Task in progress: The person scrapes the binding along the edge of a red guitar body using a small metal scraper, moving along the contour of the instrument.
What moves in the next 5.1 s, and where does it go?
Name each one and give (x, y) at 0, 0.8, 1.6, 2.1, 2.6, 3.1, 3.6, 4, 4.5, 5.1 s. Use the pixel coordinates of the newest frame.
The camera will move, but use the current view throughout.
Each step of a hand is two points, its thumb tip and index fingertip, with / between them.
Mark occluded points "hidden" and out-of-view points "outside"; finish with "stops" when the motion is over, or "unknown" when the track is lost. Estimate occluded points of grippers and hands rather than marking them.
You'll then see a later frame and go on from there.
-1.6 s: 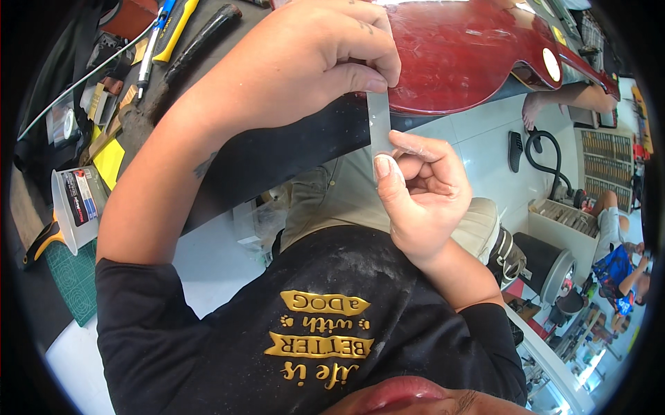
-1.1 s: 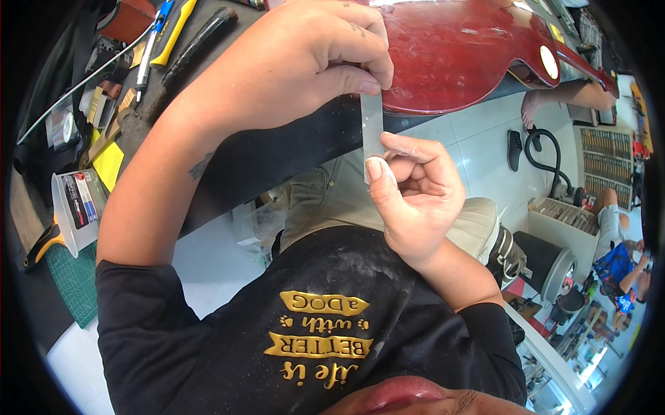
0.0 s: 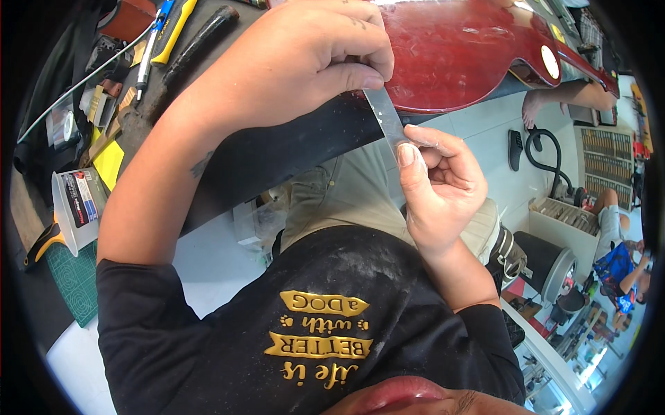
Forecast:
small flat metal scraper blade: (387, 118) (380, 125) (387, 117) (376, 195) (381, 189) (523, 113) (516, 188) (521, 207) (505, 223) (366, 57)
left hand: (373, 84)/(375, 75) (369, 89)/(372, 80) (370, 85)/(372, 78) (365, 86)/(378, 61) (343, 80)/(370, 65) (358, 98)/(377, 65) (331, 94)/(374, 62) (334, 86)/(380, 33) (354, 57)/(367, 24) (307, 62)/(324, 45)
right hand: (400, 151)/(411, 128) (392, 159)/(400, 140) (404, 150)/(412, 135) (401, 212)/(405, 202) (410, 208)/(415, 194) (535, 162)/(547, 141) (526, 218)/(534, 204) (528, 235)/(536, 222) (514, 247)/(519, 235) (401, 50)/(394, 37)

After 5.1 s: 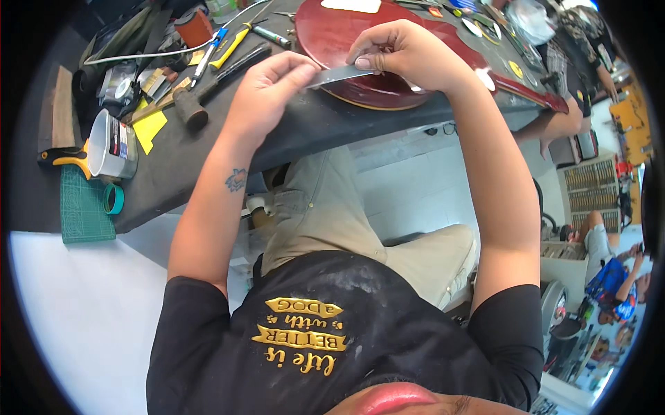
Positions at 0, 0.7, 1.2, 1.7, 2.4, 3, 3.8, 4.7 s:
small flat metal scraper blade: (341, 74) (332, 88) (334, 90) stops
left hand: (311, 71)/(320, 67) (322, 92)/(325, 87) (322, 97)/(327, 88) stops
right hand: (359, 70)/(357, 65) (340, 82)/(338, 74) (343, 86)/(342, 79) (345, 91)/(343, 84) (344, 88)/(341, 80) (344, 88)/(341, 81) (344, 88)/(345, 82) (343, 92)/(346, 87)

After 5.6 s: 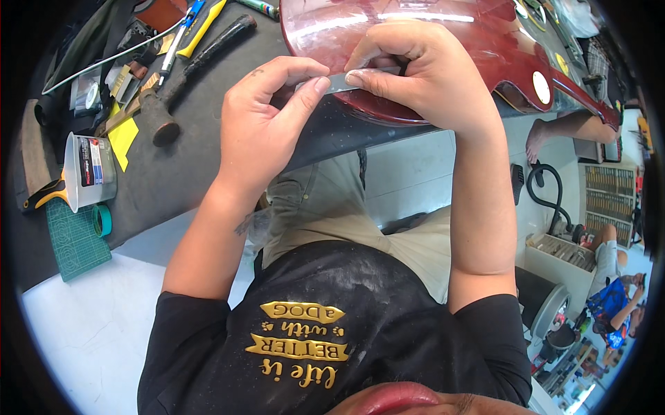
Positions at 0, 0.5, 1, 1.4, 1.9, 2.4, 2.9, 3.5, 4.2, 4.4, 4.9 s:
small flat metal scraper blade: (339, 82) (340, 89) (340, 89) (340, 88) (345, 96) (344, 91) (342, 86) (345, 94) (341, 89) stops
left hand: (326, 84)/(325, 76) (327, 101)/(325, 93) (330, 106)/(324, 100) (329, 102)/(323, 99) (334, 113)/(326, 109) (331, 104)/(324, 100) (328, 101)/(322, 95) (331, 107)/(324, 101) (328, 102)/(321, 96) stops
right hand: (356, 85)/(359, 75) (351, 84)/(349, 72) (354, 80)/(349, 68) (356, 78)/(349, 64) (359, 85)/(352, 72) (356, 78)/(352, 64) (356, 76)/(358, 62) (359, 80)/(360, 68) (356, 77)/(355, 63) stops

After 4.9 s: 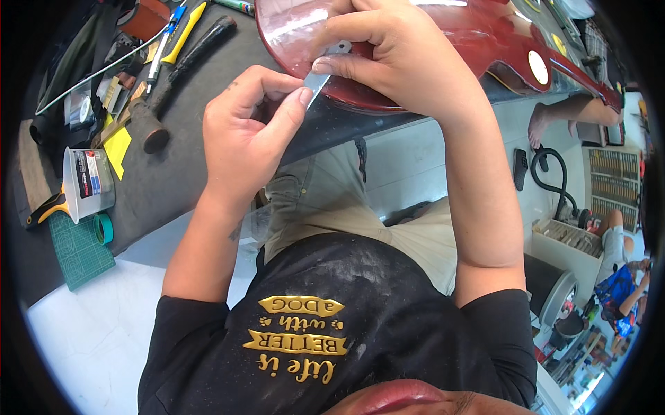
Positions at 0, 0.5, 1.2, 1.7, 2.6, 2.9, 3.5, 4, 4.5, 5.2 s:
small flat metal scraper blade: (317, 80) (318, 83) (317, 85) (292, 54) (279, 58) (306, 79) (315, 78) (318, 85) (316, 81) (297, 62)
left hand: (306, 96)/(300, 94) (305, 92)/(300, 88) (304, 92)/(302, 88) (263, 74)/(270, 62) (244, 80)/(257, 68) (269, 85)/(280, 78) (298, 85)/(297, 73) (302, 93)/(302, 84) (301, 88)/(301, 78) (263, 67)/(274, 52)
right hand: (330, 69)/(324, 56) (334, 72)/(328, 57) (336, 74)/(331, 63) outside (350, 57)/(349, 14) (346, 73)/(339, 24) (341, 73)/(364, 59) (339, 79)/(364, 61) (340, 74)/(364, 60) (354, 26)/(364, 22)

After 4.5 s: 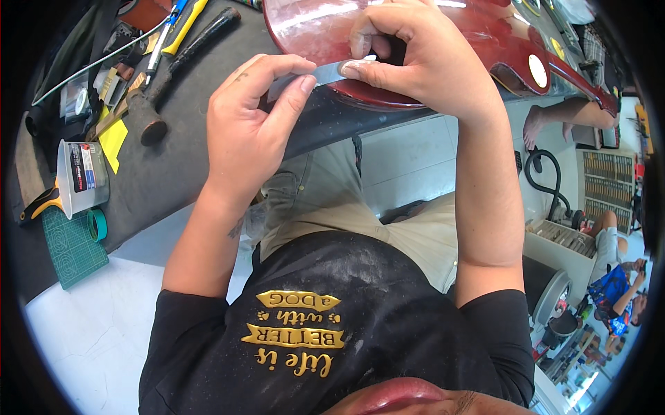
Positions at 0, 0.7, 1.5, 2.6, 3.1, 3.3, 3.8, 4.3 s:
small flat metal scraper blade: (325, 74) (307, 54) (362, 83) (352, 105) (352, 104) (356, 107) (346, 114) (356, 106)
left hand: (309, 81)/(309, 71) (273, 57)/(284, 43) (351, 71)/(364, 69) (343, 79)/(353, 74) (343, 75)/(352, 72) unknown
right hand: (350, 68)/(375, 56) (368, 21)/(376, 18) (384, 109)/(397, 105) (360, 136)/(373, 106) (359, 134)/(372, 104) (359, 136)/(371, 107) (358, 145)/(367, 115) (369, 136)/(377, 108)

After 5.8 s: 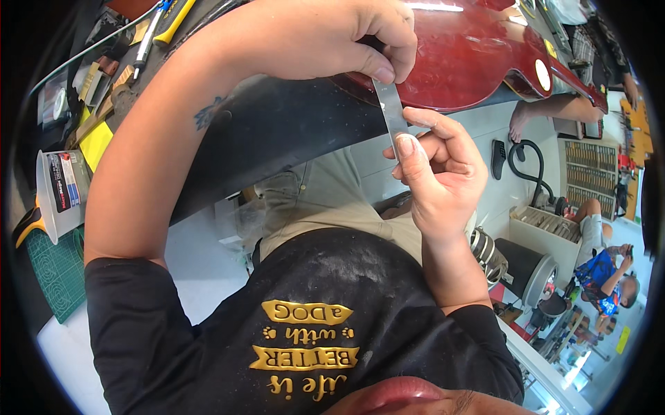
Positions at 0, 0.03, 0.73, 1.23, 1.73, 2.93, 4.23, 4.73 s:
small flat metal scraper blade: (391, 108) (390, 108) (396, 180) (396, 187) (404, 205) (379, 100) (384, 54) (380, 66)
left hand: (379, 81)/(392, 78) (379, 79)/(392, 76) (373, 92)/(409, 73) (368, 100)/(401, 78) (346, 80)/(409, 52) (338, 83)/(349, 67) (351, 57)/(351, 50) (348, 66)/(354, 59)
right hand: (398, 144)/(403, 115) (400, 143)/(406, 114) (411, 210)/(418, 187) (415, 217)/(421, 194) (426, 229)/(432, 205) (419, 114)/(426, 100) (415, 53)/(420, 41) (411, 66)/(417, 57)

